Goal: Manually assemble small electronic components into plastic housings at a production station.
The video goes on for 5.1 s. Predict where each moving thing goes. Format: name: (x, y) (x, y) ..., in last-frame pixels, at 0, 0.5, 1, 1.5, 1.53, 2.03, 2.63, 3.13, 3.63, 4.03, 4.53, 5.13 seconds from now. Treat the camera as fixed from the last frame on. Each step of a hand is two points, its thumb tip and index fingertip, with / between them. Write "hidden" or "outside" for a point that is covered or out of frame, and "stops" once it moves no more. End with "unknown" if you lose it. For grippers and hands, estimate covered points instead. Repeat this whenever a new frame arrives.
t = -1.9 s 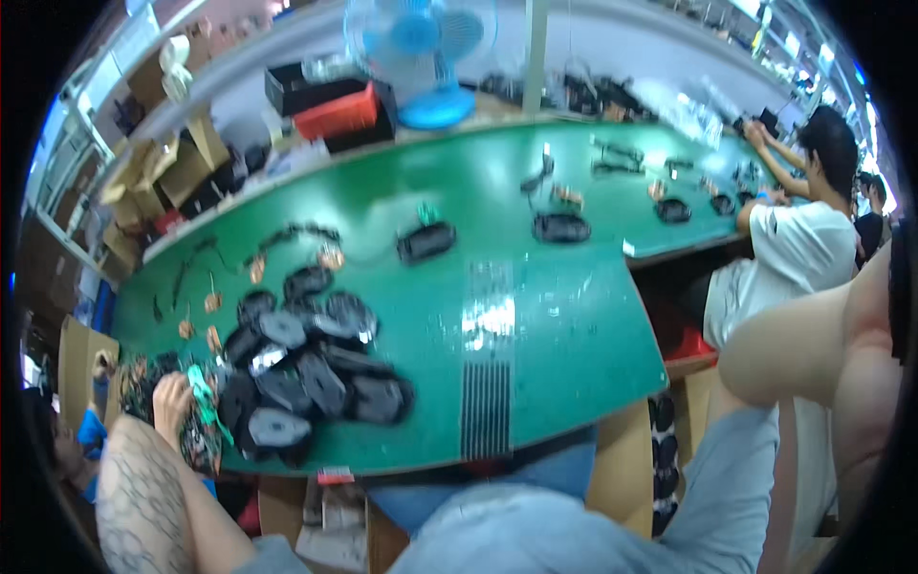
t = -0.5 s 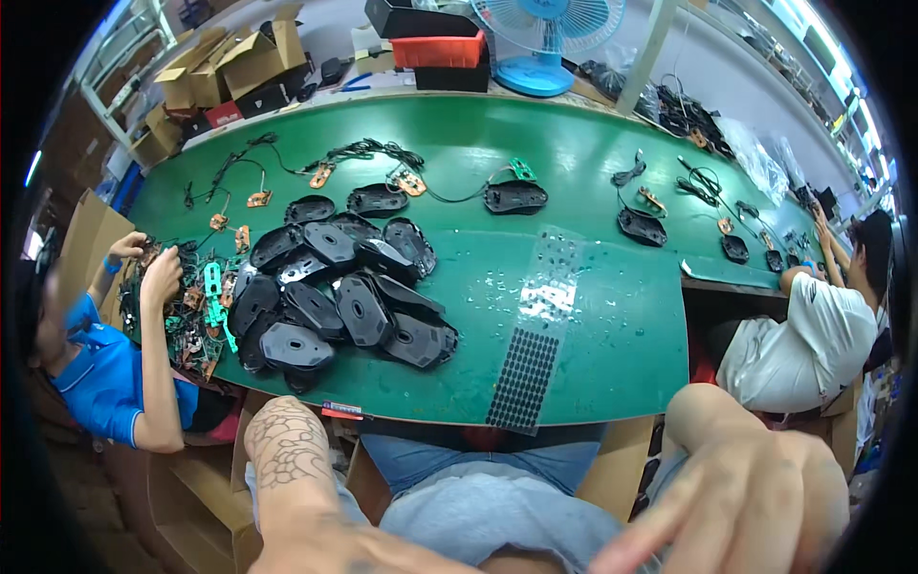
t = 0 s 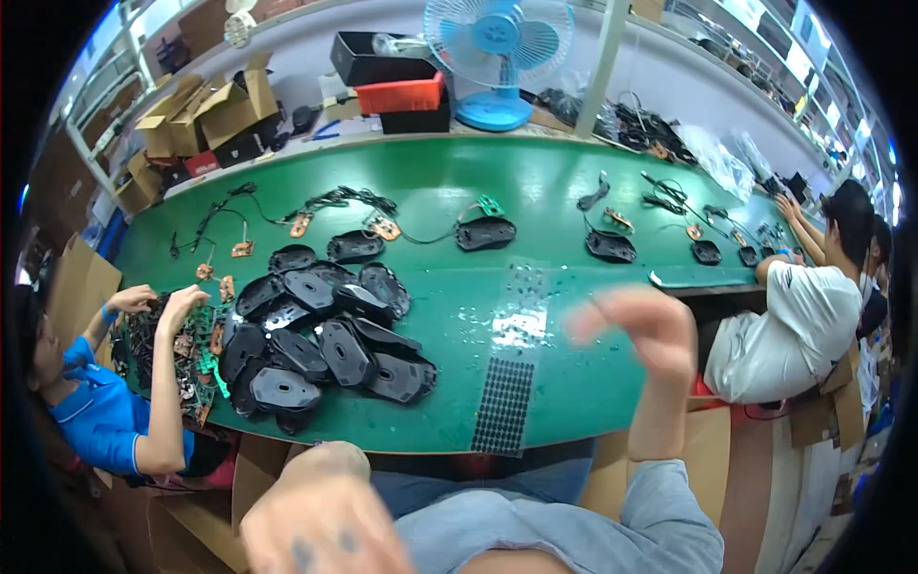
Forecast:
orange circuit board with black cable: (242, 248) (242, 248) (242, 248) (242, 248) (242, 248) (242, 248) (242, 248) (259, 236) (262, 203) (270, 162) (439, 262) (482, 301)
left hand: outside (529, 434)/(548, 393) (548, 453)/(566, 406) (545, 454)/(564, 406) (545, 454)/(564, 406) (488, 396)/(509, 378) (294, 251)/(284, 251) (268, 227)/(260, 224) (271, 203)/(275, 201) (263, 176)/(274, 170) (431, 263)/(427, 251) (473, 310)/(473, 299)
right hand: (650, 374)/(628, 348) (533, 314)/(527, 293) (518, 281)/(516, 264) (518, 285)/(516, 272) (517, 286)/(516, 273) (512, 287)/(512, 276) (505, 285)/(504, 276) (501, 284)/(499, 276) (502, 283)/(501, 277) (504, 280)/(503, 273) (503, 286)/(509, 272) (500, 307)/(516, 293)

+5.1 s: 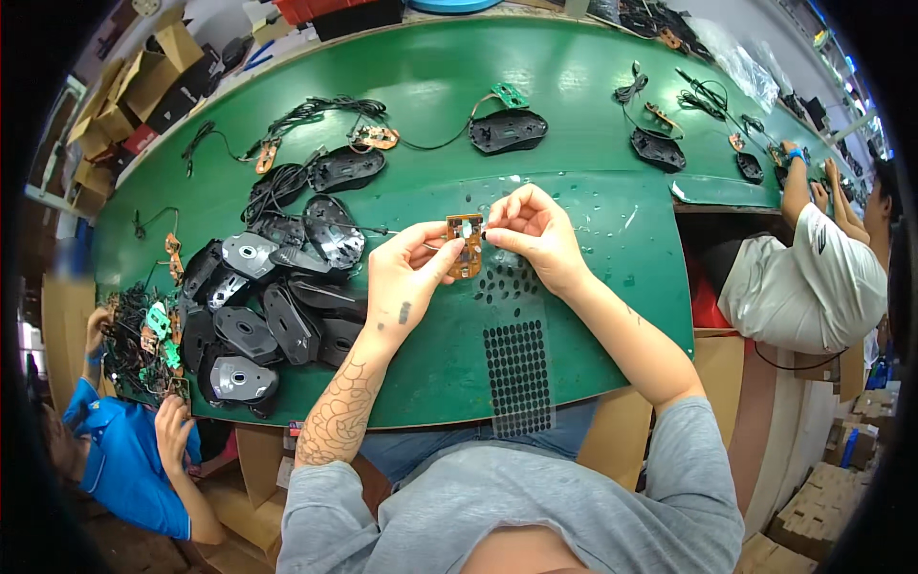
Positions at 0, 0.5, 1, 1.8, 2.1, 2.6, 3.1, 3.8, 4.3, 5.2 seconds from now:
orange circuit board with black cable: (465, 245) (465, 243) (476, 218) (478, 208) (471, 213) (457, 232) (444, 239) (431, 243) (173, 82) (244, 192)
clear sheet of black adhesive pads: (512, 319) (512, 319) (512, 319) (512, 319) (508, 314) (476, 316) stops
left hand: (457, 249)/(457, 231) (460, 254)/(457, 235) (457, 257)/(454, 222) (460, 276)/(460, 266) (460, 276)/(460, 273) (433, 248)/(417, 232) (424, 246)/(410, 231) (418, 242)/(405, 229) (155, 100)/(141, 101) (235, 180)/(230, 161)
right hand: (494, 239)/(516, 218) (492, 238)/(514, 220) (501, 223)/(520, 211) (507, 207)/(522, 201) (498, 212)/(514, 202) (481, 223)/(497, 213) (470, 229)/(488, 221) (468, 230)/(478, 216) (467, 205)/(465, 195) (449, 216)/(447, 209)

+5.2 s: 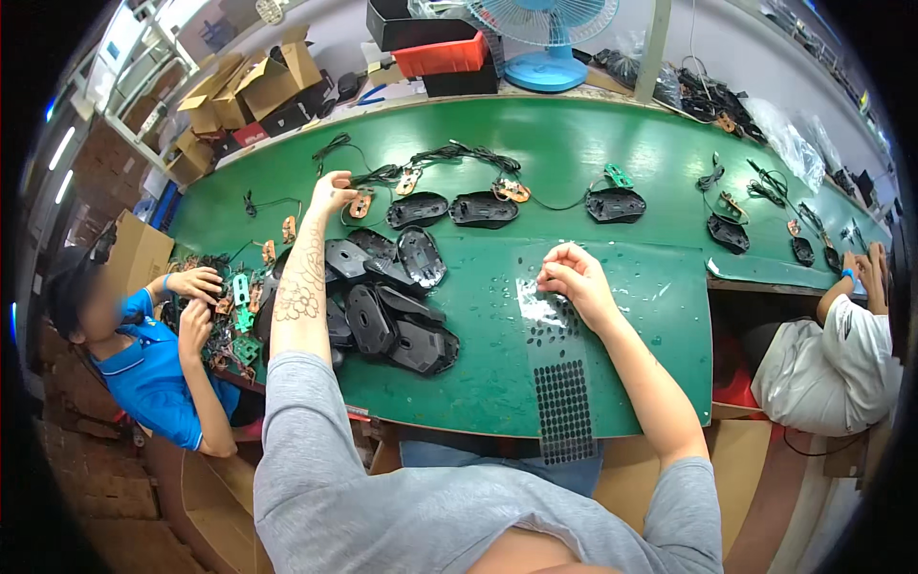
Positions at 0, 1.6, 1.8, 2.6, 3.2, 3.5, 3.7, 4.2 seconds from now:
orange circuit board with black cable: (288, 227) hidden hidden (286, 208) (436, 249) (444, 253) (444, 255) (438, 258)
left hand: (351, 192)/(349, 174) (298, 227)/(297, 222) (305, 219)/(305, 211) (281, 225)/(281, 206) (436, 262)/(428, 222) (445, 274)/(424, 222) (444, 274)/(424, 223) (442, 266)/(428, 225)

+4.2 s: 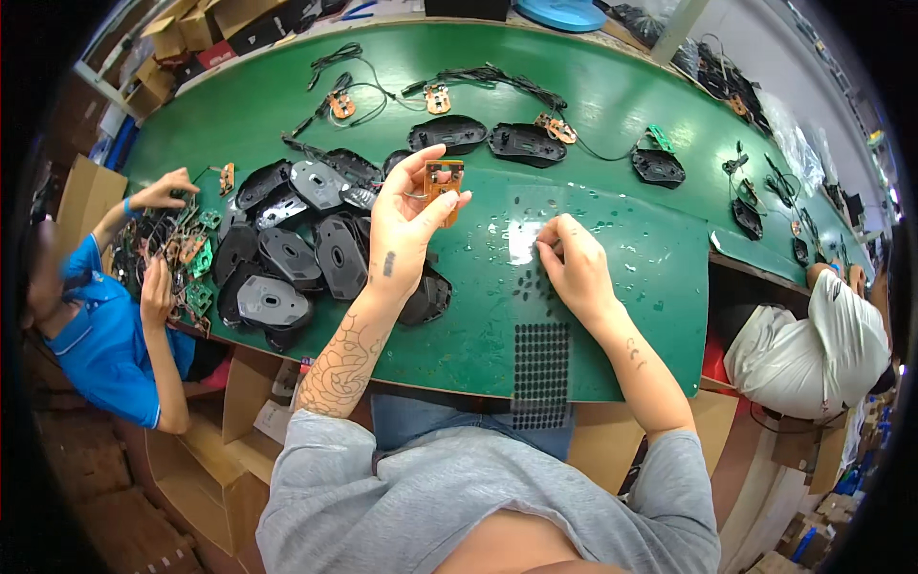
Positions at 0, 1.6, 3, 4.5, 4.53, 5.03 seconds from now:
orange circuit board with black cable: (443, 191) (462, 208) (480, 187) (455, 213) (454, 213) (447, 214)
left hand: (455, 203)/(441, 151) (465, 223)/(467, 176) (461, 279)/(487, 230) (424, 219)/(415, 179) stops
right hand: (547, 249)/(551, 241) (491, 221)/(521, 206) (506, 191)/(521, 181) (472, 209)/(486, 198) stops

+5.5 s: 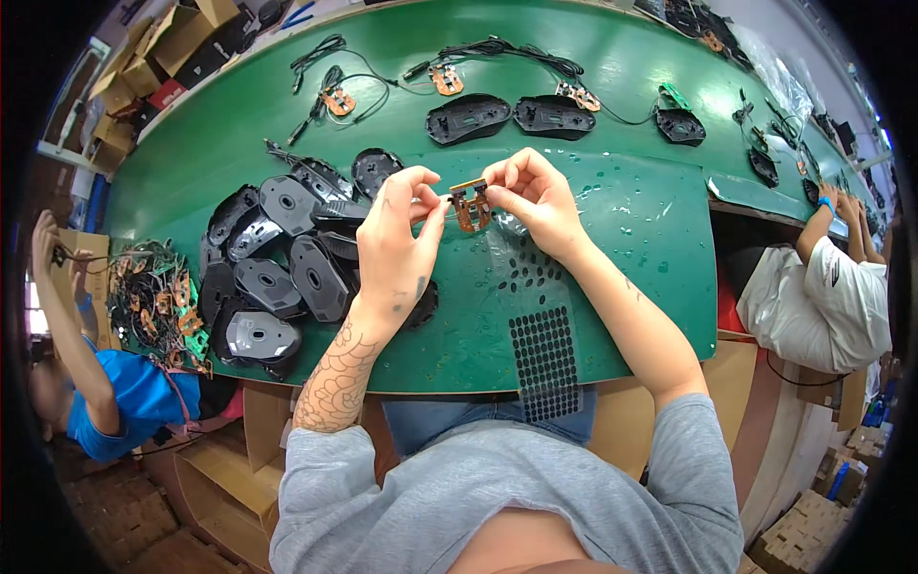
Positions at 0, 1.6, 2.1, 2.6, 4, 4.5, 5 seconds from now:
orange circuit board with black cable: (470, 207) (455, 207) (452, 205) (445, 208) (432, 210) (439, 206) (310, 91)
left hand: (440, 215)/(430, 181) (431, 213)/(415, 159) (430, 212)/(408, 157) (424, 215)/(407, 162) (408, 210)/(406, 172) (414, 211)/(419, 200) (282, 97)/(289, 89)
right hand: (492, 198)/(509, 187) (479, 198)/(502, 185) (476, 197)/(498, 185) (469, 197)/(492, 186) (456, 203)/(478, 189) (462, 204)/(481, 186) (477, 161)/(478, 154)

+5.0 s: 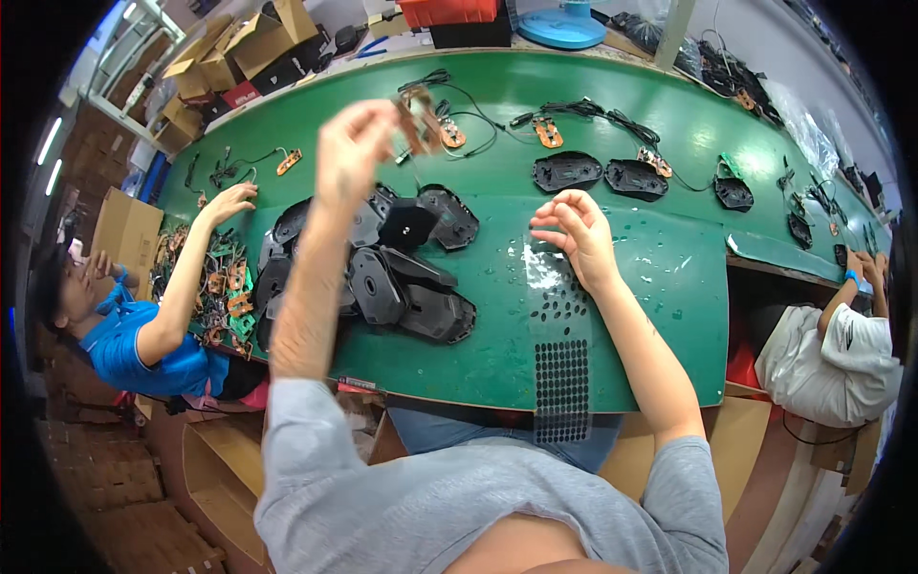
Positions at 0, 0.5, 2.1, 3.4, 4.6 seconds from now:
orange circuit board with black cable: (419, 122) hidden (361, 133) stops
black plastic mouse housing: (293, 220) (293, 220) (324, 191) (343, 170) (343, 170)
black plastic mouse housing: (409, 225) (409, 225) (409, 225) (380, 211) (459, 176)
left hand: (391, 122)/(396, 115) outside (313, 175)/(318, 172) (375, 234)/(387, 193) (435, 181)/(430, 175)
right hand: (555, 209)/(554, 202) (546, 203)/(538, 204) (521, 205)/(514, 209) (504, 205)/(498, 209) (494, 203)/(488, 209)

